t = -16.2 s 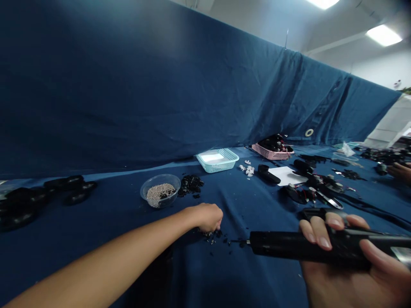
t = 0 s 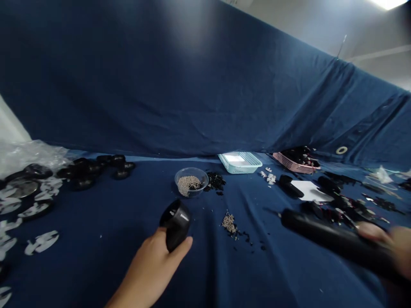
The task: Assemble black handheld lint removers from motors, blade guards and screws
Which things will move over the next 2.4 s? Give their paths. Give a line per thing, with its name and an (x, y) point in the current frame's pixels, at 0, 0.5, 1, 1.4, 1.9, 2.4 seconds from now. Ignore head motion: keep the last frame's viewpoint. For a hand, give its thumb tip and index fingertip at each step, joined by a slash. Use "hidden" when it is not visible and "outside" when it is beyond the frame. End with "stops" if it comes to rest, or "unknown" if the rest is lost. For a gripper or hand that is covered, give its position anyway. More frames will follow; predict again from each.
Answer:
black lint remover body: (175, 228) (173, 230) (142, 243) (108, 264) (80, 251) (79, 249)
white plastic blade rotor: hidden hidden hidden hidden (40, 205) (35, 191)
left hand: (188, 235)/(182, 238) (174, 237)/(167, 227) (158, 258)/(150, 238) (106, 263)/(126, 248) (76, 247)/(99, 244) (76, 245)/(104, 241)

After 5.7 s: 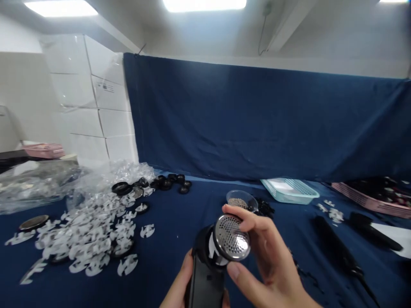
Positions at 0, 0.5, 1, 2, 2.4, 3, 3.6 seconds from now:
black lint remover body: hidden hidden (228, 281) (232, 268) (229, 235) (232, 229) (223, 225)
perforated metal blade guard: (232, 238) (254, 262) (254, 262) (254, 248) (249, 227) (256, 226) (246, 217)
right hand: (235, 264)/(243, 235) (264, 279)/(242, 249) (261, 276)/(244, 245) (258, 267)/(245, 228) (264, 226)/(244, 229) (270, 237)/(250, 211) (244, 208)/(233, 187)

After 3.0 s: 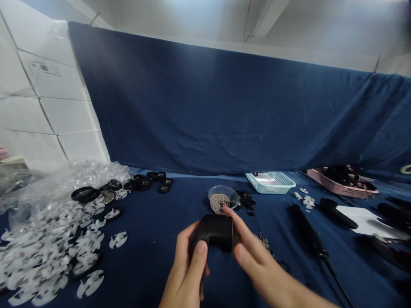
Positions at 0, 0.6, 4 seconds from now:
black lint remover body: (205, 240) (196, 235) outside
perforated metal blade guard: (230, 234) (219, 225) hidden
left hand: (199, 235)/(197, 225) (189, 234)/(187, 221) outside
right hand: (241, 251)/(225, 217) (213, 220)/(208, 191) (105, 247)/(111, 240)

